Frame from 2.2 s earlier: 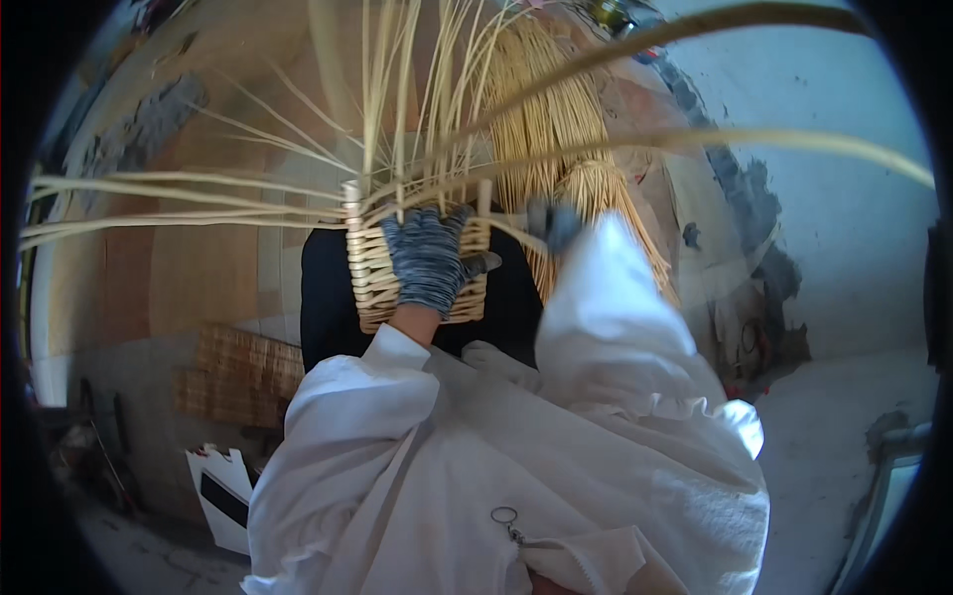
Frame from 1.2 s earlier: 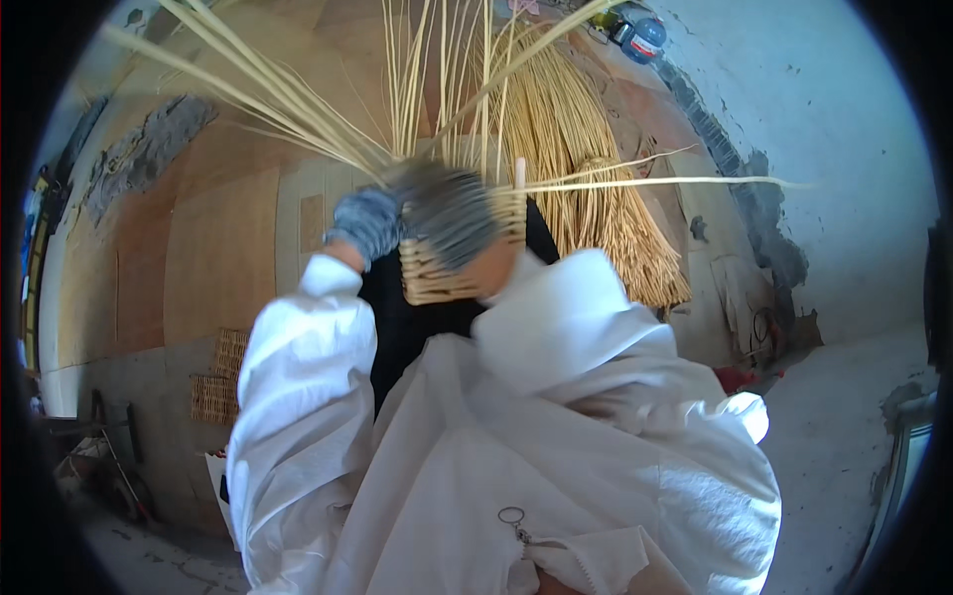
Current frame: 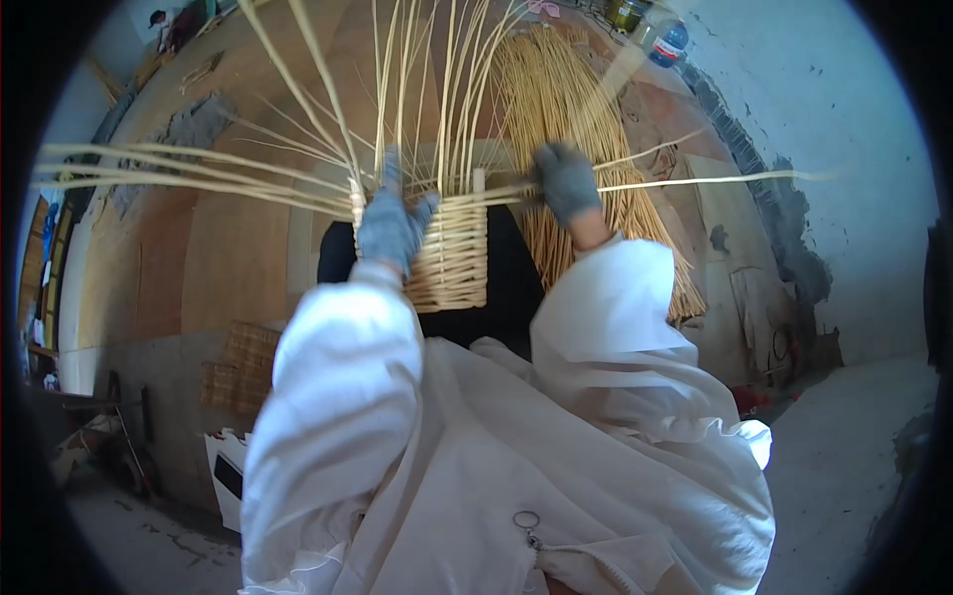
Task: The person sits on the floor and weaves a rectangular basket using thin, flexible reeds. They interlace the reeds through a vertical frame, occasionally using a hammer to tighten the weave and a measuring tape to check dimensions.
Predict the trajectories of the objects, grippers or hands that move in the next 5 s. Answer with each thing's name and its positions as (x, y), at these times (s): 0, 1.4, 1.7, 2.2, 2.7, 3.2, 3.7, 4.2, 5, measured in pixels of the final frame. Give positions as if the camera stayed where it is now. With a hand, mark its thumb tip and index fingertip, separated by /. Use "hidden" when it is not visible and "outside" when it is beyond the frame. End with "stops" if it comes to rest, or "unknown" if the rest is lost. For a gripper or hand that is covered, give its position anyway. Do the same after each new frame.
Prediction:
rectangular woven reed basket: (427, 253) (427, 260) (415, 259) (412, 251) (409, 257) (440, 250) (444, 262) (418, 250) (417, 251)
left hand: (428, 202)/(396, 185) (393, 212)/(386, 203) (374, 208)/(364, 212) (398, 183)/(388, 157) (466, 239)/(440, 201) (397, 176)/(415, 184) (478, 141)/(487, 124) (372, 226)/(357, 222) (378, 236)/(358, 220)
right hand: (513, 156)/(511, 163) (412, 122)/(424, 106) (499, 155)/(484, 148) (492, 163)/(478, 150) (499, 176)/(491, 177) (473, 181)/(469, 154) (447, 222)/(455, 216) (462, 217)/(460, 200) (386, 160)/(388, 155)

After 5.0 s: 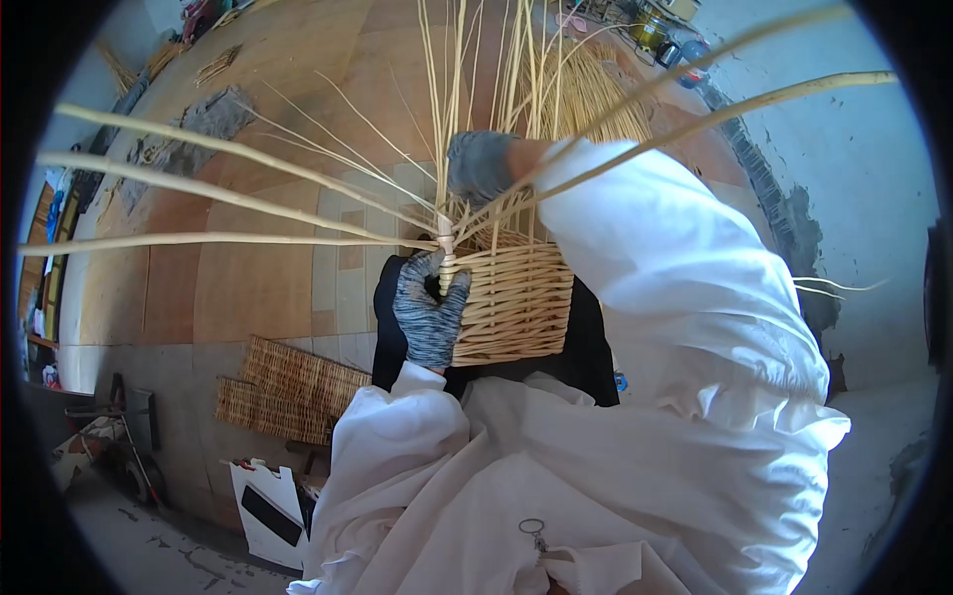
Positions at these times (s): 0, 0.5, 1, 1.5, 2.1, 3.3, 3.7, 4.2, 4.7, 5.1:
rectangular woven reed basket: (506, 297) (509, 299) (502, 301) (476, 305) (511, 298) (525, 282) (498, 303) (506, 300) (519, 306) (491, 310)
left hand: (463, 277)/(443, 259) (468, 281)/(444, 264) (518, 293)/(512, 256) (529, 258)/(495, 251) (535, 268)/(530, 229) (554, 291)/(551, 236) (563, 292)/(547, 230) (539, 260)/(526, 219) (503, 274)/(469, 244) (472, 266)/(448, 250)
right hand: (468, 192)/(468, 186) (577, 229)/(563, 205) (575, 215)/(571, 215) (604, 205)/(603, 177) (554, 273)/(554, 243) (624, 306)/(610, 293) (575, 245)/(575, 245) (560, 228)/(555, 204) (525, 217)/(531, 214) (416, 253)/(441, 250)

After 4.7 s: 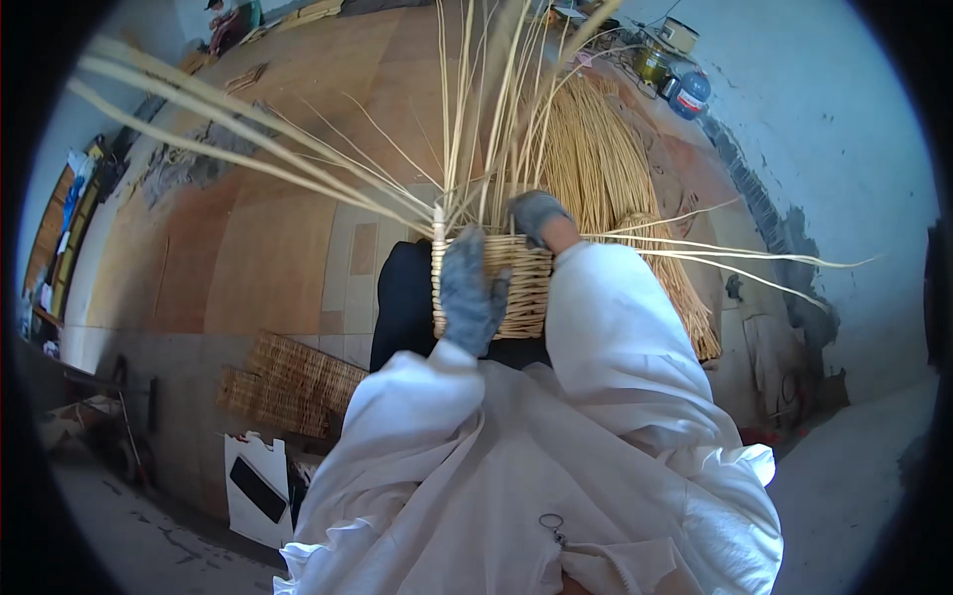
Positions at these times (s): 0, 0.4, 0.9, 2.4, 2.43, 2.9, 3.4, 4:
rectangular woven reed basket: (496, 286) (471, 290) (485, 285) (470, 289) (474, 290) (469, 282) (482, 281) (486, 280)
left hand: (479, 252)/(449, 224) (454, 251)/(434, 238) (448, 248)/(430, 228) (551, 272)/(508, 239) (555, 274)/(510, 240) (448, 259)/(423, 234) (449, 258)/(465, 209) (527, 255)/(498, 210)
right hand: (502, 211)/(509, 210) (404, 228)/(426, 227) (527, 232)/(518, 233) (590, 222)/(587, 222) (597, 224)/(592, 223) (479, 228)/(488, 223) (536, 216)/(538, 221) (496, 158)/(504, 133)

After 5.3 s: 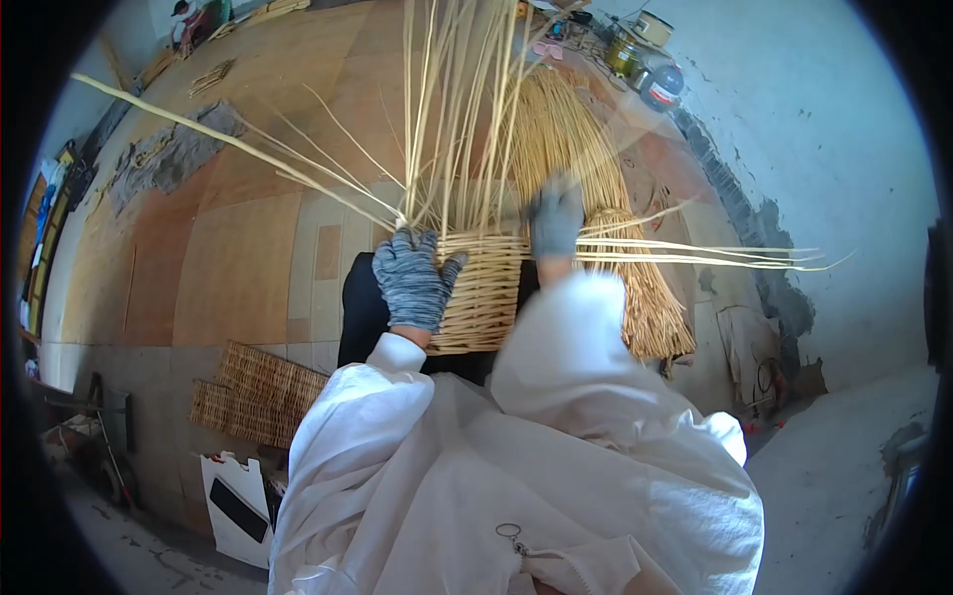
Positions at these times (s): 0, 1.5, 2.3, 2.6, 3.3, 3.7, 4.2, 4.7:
left hand: (477, 256)/(445, 231) (512, 230)/(513, 199) (441, 263)/(424, 246) (445, 264)/(430, 245) (446, 265)/(425, 247) (521, 269)/(497, 218) (442, 257)/(404, 230) (429, 251)/(415, 237)
right hand: (544, 184)/(543, 177) (516, 260)/(512, 258) (445, 222)/(447, 218) (451, 188)/(447, 189) (515, 218)/(501, 218) (508, 172)/(514, 155) (527, 260)/(516, 258) (484, 212)/(479, 209)

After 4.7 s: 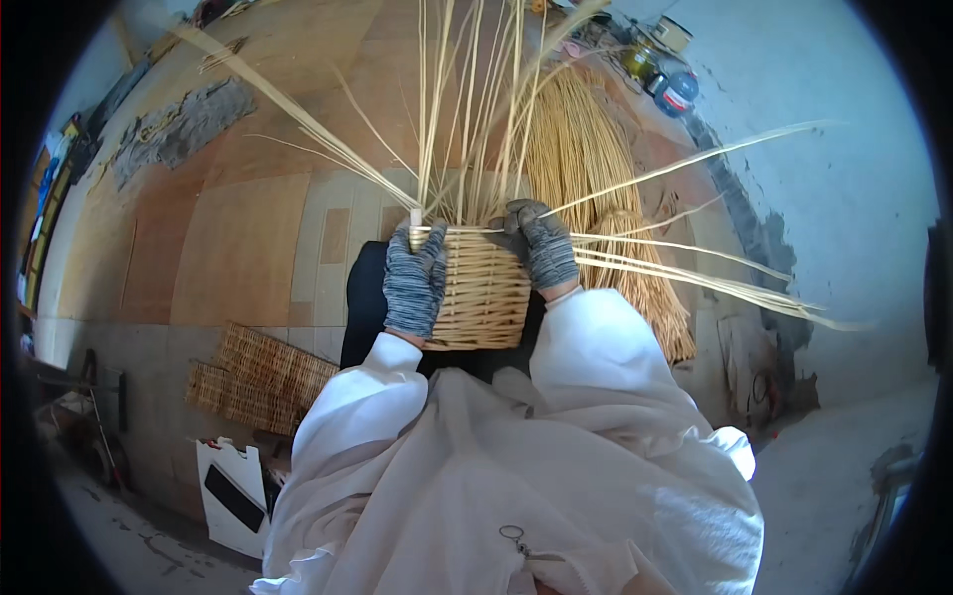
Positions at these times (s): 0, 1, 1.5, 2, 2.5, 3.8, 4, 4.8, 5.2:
rectangular woven reed basket: (472, 284) (468, 289) (460, 287) (441, 271) (480, 273) (461, 266) (457, 271) (480, 275) (471, 262)
left hand: (438, 241)/(423, 225) (532, 256)/(505, 224) (459, 265)/(430, 237) (444, 248)/(420, 226) (461, 267)/(448, 247) (478, 256)/(456, 214) (471, 248)/(448, 217) (532, 252)/(518, 222) (483, 255)/(452, 211)
right hand: (500, 203)/(494, 199) (586, 219)/(599, 214) (384, 238)/(386, 236) (406, 182)/(413, 182) (571, 261)/(563, 269) (460, 190)/(461, 195) (437, 204)/(433, 203) (560, 217)/(562, 196) (487, 206)/(497, 163)

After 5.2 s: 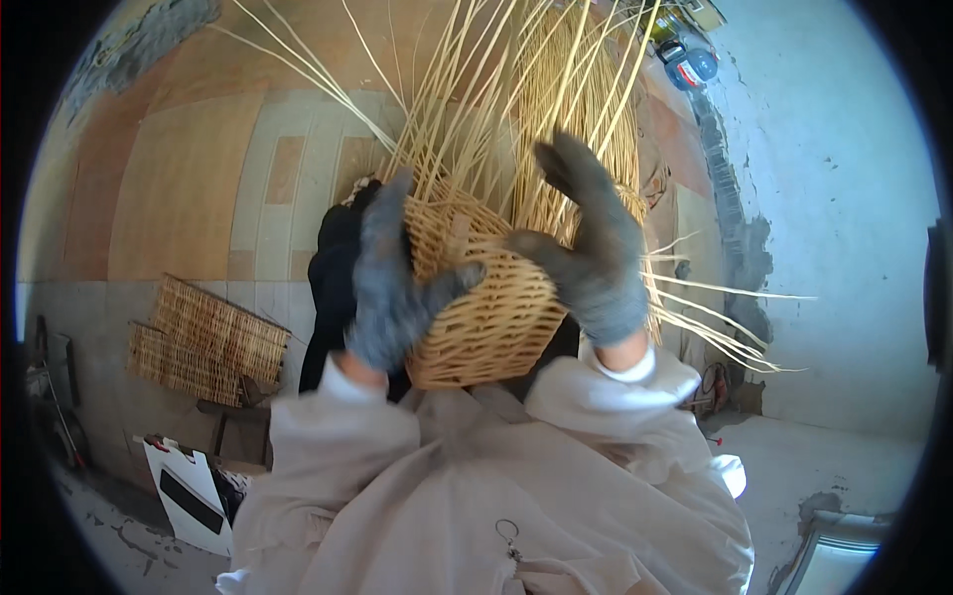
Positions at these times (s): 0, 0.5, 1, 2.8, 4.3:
rectangular woven reed basket: (476, 297) (457, 306) (457, 297) (452, 279) (452, 292)
left hand: (491, 282)/(453, 205) (468, 266)/(436, 223) (464, 256)/(431, 213) (211, 286)/(219, 310) (433, 249)/(394, 211)
right hand: (514, 217)/(541, 152) (522, 184)/(467, 192) (381, 131)/(356, 153) (563, 244)/(557, 247) (371, 212)/(364, 209)

